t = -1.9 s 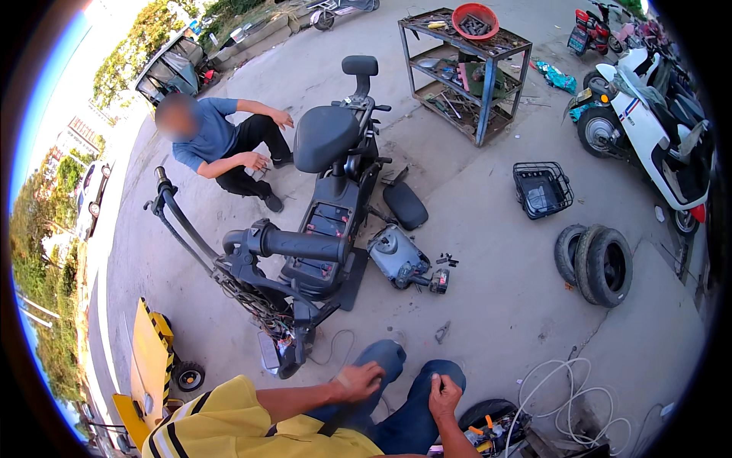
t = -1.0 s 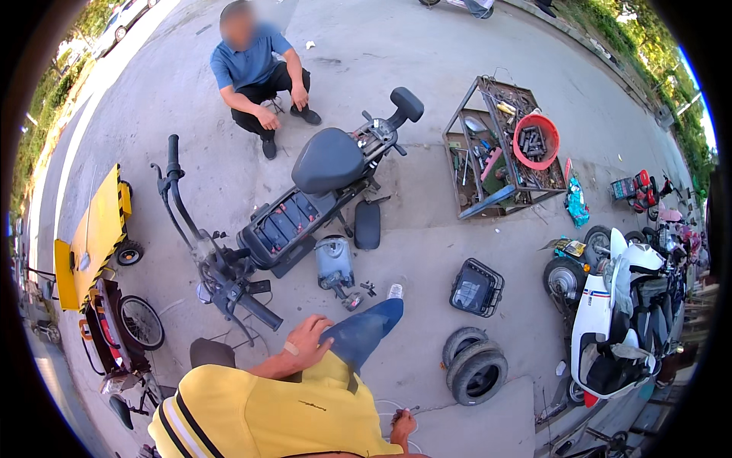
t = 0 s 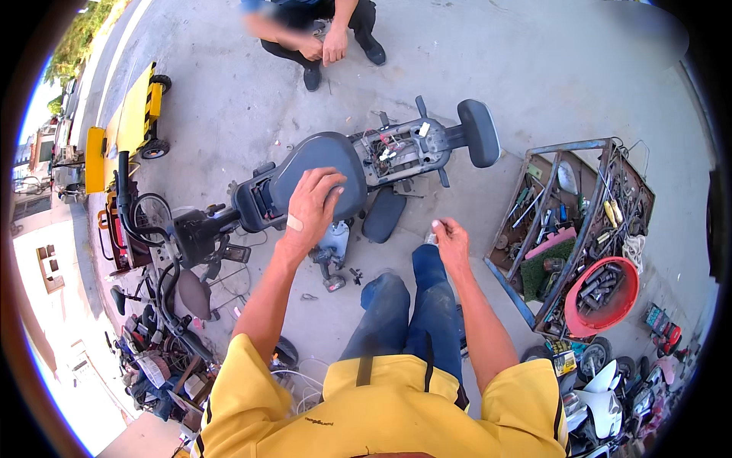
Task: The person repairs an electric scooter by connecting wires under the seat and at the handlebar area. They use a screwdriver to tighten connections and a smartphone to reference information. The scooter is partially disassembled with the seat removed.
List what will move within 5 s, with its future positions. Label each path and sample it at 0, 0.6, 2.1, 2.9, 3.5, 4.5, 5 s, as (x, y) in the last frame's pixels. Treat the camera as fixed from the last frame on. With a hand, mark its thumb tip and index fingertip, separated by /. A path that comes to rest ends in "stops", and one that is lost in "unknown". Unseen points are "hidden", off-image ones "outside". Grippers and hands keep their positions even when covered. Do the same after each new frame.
black scooter handlebar: (169, 246) (169, 246) (171, 256) (171, 250) (164, 250) (149, 263) (168, 257)
left hand: (337, 192)/(340, 181) (385, 143)/(387, 141) (205, 318)/(188, 336) (208, 318)/(186, 337) (151, 198)/(122, 199) (190, 297)/(167, 304) (189, 336)/(201, 331)
right hand: (435, 223)/(433, 224) (397, 152)/(398, 148) (322, 177)/(306, 156) (325, 183)/(311, 161) (326, 186)/(310, 163) (321, 177)/(307, 157) (322, 176)/(306, 157)

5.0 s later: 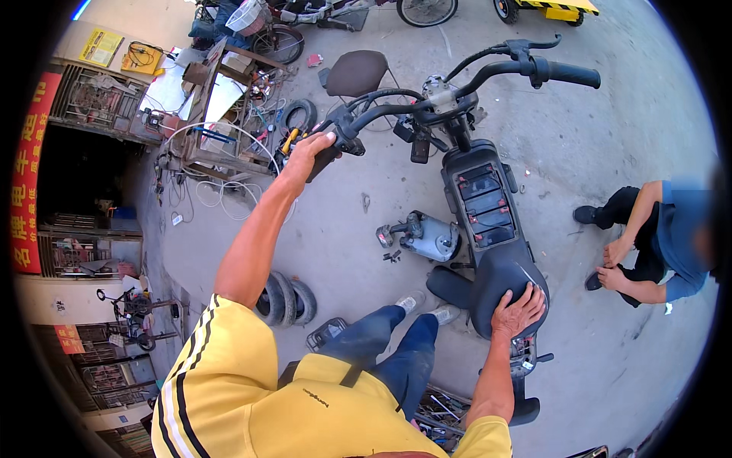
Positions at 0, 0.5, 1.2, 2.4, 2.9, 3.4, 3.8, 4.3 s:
black scooter handlebar: (441, 103) (438, 104) (443, 102) (457, 104) (449, 106) (451, 103) (452, 105) (445, 104)
left hand: (331, 134)/(338, 144) (355, 159)/(324, 137) (337, 157)/(329, 142) (339, 157)/(330, 144) (337, 159)/(323, 146) (336, 155)/(320, 133) (334, 159)/(324, 148) (330, 153)/(315, 133)
right hand: (512, 291)/(533, 282) (512, 292)/(533, 283) (555, 210)/(585, 189) (558, 80)/(552, 58) (555, 80)/(548, 44) (560, 74)/(542, 33) (567, 69)/(545, 34) (531, 58)/(522, 15)

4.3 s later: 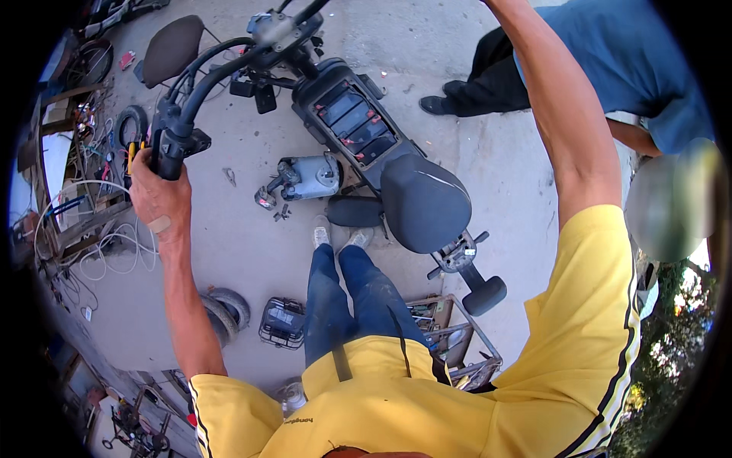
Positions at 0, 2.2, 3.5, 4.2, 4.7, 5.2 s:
black scooter handlebar: (274, 41) outside stops
left hand: (170, 162)/(144, 152) (423, 235)/(433, 224) (438, 225)/(445, 226) (456, 220)/(459, 218) (457, 220)/(461, 217) (436, 225)/(443, 220)
right hand: outside (429, 247)/(440, 238) (449, 232)/(453, 232) (458, 230)/(457, 228) (459, 227)/(455, 223) (459, 233)/(462, 229)

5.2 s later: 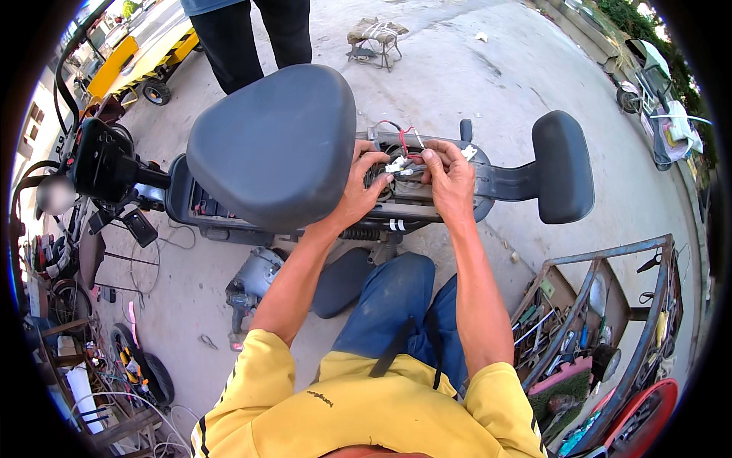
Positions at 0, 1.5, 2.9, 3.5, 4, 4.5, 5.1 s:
left hand: (387, 178)/(383, 161) (367, 208)/(373, 199) (375, 171)/(369, 170) (387, 195)/(386, 175) (390, 187)/(384, 175) (390, 195)/(391, 181) (374, 156)/(367, 131)
right hand: (425, 151)/(426, 144) (408, 199)/(423, 194) (412, 190)/(423, 184) (425, 179)/(436, 176) (460, 176)/(470, 167) (421, 153)/(415, 140) (421, 144)/(415, 141)

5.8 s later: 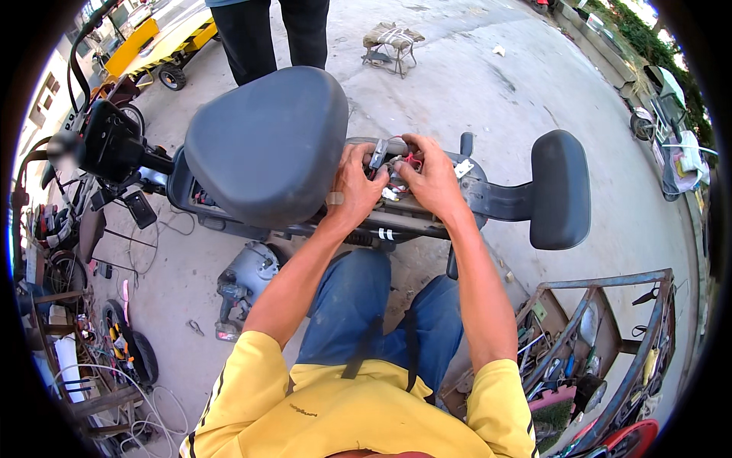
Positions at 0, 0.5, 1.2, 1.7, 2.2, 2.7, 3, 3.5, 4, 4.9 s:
wire bundle with white connectors: (392, 181) (396, 198) (395, 189) (394, 190) (400, 191) (400, 191) (397, 194) (397, 193) (398, 195) (395, 201)
red wire connector: hidden (376, 159) (381, 154) (375, 156) (396, 154) (394, 151) (396, 153) (399, 154) (403, 157) (407, 166)
left hand: (381, 171)/(372, 148) (373, 204)/(371, 202) (376, 157)/(371, 142) (381, 162)/(375, 151) (389, 164)/(389, 154) (389, 159)/(386, 152) (387, 161)/(387, 155) (387, 168)/(389, 160) (391, 172)/(391, 166) (402, 168)/(400, 162)
right hand: (400, 166)/(407, 141) (419, 180)/(415, 184) (407, 173)/(397, 159) (388, 151)/(388, 148) (411, 143)/(400, 154) (414, 144)/(410, 140) (404, 158)/(400, 163) (405, 162)/(398, 164) (405, 165)/(400, 167) (400, 177)/(408, 181)

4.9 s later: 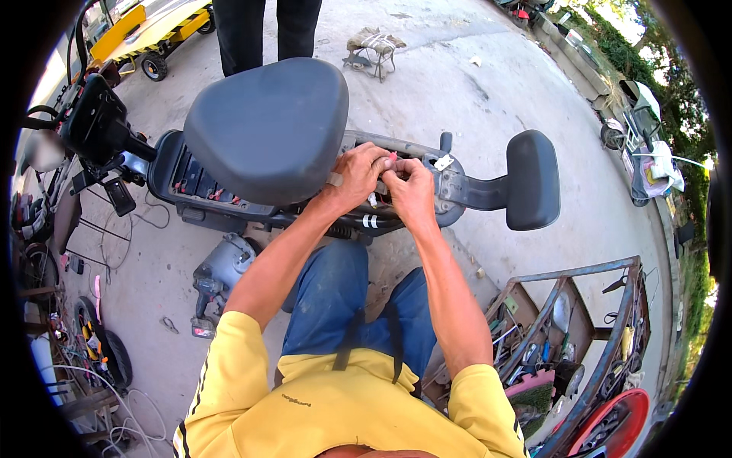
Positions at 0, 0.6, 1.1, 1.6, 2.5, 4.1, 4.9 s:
wire bundle with white connectors: (380, 191) (377, 192) (380, 191) (380, 192) (379, 194) (375, 171) (375, 171)
red wire connector: (392, 158) (387, 160) (384, 159) (383, 160) (387, 161) (361, 146) (358, 139)
left hand: (388, 160)/(386, 155) (378, 170)/(384, 155) (376, 171)/(378, 157) (377, 172)/(375, 160) (382, 168)/(382, 161) (361, 150)/(362, 150) (356, 143)/(361, 134)
right hand: (386, 168)/(392, 173) (385, 171)/(389, 173) (393, 161)/(391, 161) (392, 162)/(390, 161) (392, 163)/(390, 166) (577, 341)/(589, 335) (615, 346)/(623, 347)

